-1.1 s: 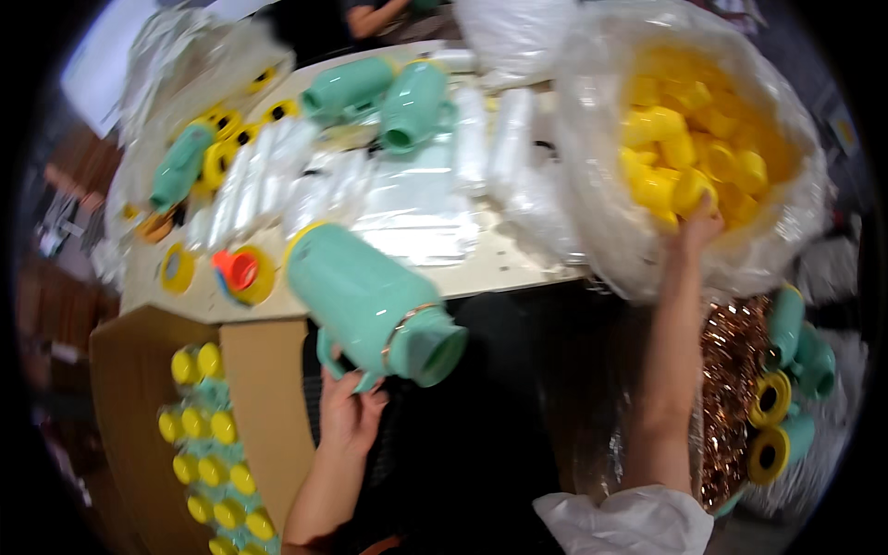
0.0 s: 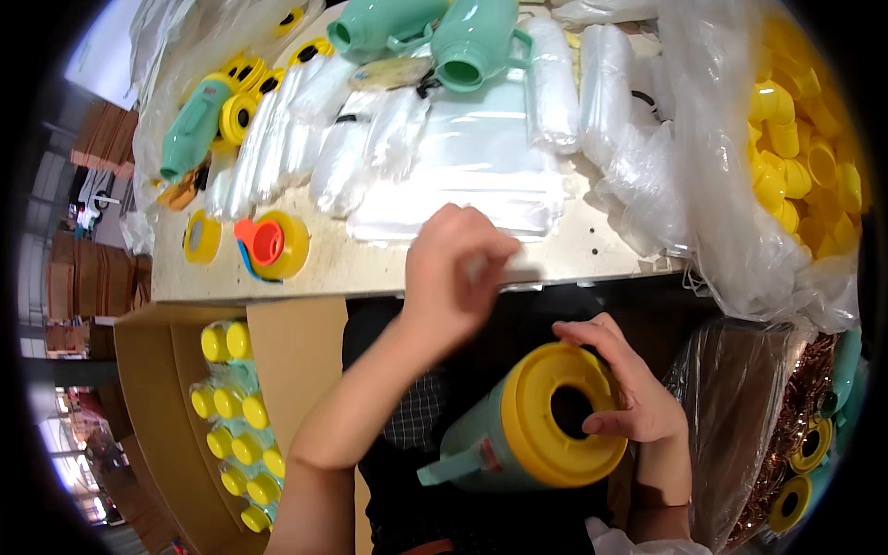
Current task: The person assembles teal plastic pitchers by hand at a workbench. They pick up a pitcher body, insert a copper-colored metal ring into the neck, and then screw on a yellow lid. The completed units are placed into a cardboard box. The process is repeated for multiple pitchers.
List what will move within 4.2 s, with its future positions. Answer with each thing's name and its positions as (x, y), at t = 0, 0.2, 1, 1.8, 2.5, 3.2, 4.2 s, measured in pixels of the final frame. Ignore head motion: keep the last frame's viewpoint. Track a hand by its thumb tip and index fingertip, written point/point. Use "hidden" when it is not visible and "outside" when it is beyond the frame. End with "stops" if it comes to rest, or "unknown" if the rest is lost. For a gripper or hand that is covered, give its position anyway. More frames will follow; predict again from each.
teal pitcher with yellow base: (516, 430) (522, 433) (503, 404) (194, 388) (186, 404) (186, 404) hidden
yellow cup-shaped lid: hidden hidden hidden (292, 456) (174, 383) (174, 383) hidden
clear plastic bag: (465, 173) (475, 171) (548, 270) (197, 399) (183, 398) (183, 398) hidden
cardboard box of pitchers: (229, 423) (229, 423) (229, 423) (229, 423) (241, 448) (207, 502) (247, 478)
left hand: (497, 278)/(491, 270) (464, 195)/(461, 200) (469, 307)/(471, 307) (252, 439)/(248, 423) (388, 419)/(382, 395) (280, 465)/(280, 462) outside
right hand: (573, 433)/(561, 329) (557, 372)/(541, 331) (620, 257)/(627, 268) (305, 506)/(265, 431) (538, 428)/(541, 396) (373, 330)/(380, 333) (261, 478)/(231, 456)

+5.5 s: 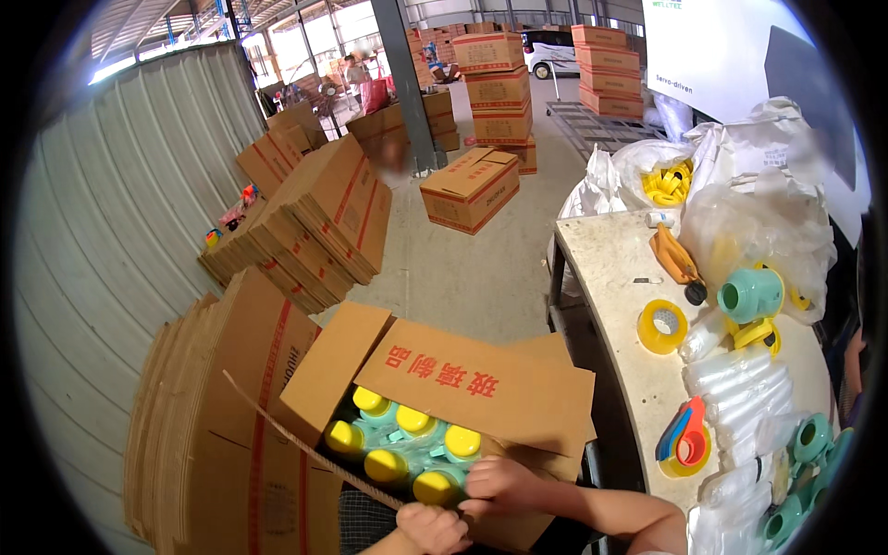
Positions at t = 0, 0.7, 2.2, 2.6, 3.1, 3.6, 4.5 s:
cardboard box of pitchers: (423, 430) (445, 432) (430, 414) (402, 352) (354, 292) (344, 266) (364, 237)
left hand: (472, 533)/(462, 521) (492, 459)/(489, 455) (365, 479)/(365, 469) (327, 405)/(353, 395) (295, 304)/(305, 325) (319, 260)/(319, 274) (328, 210)/(328, 216)
right hand: (463, 502)/(484, 496) (518, 522)/(547, 521) (582, 377)/(584, 374) (587, 372)/(563, 367) (396, 295)/(425, 279) (366, 259)/(391, 239) unknown

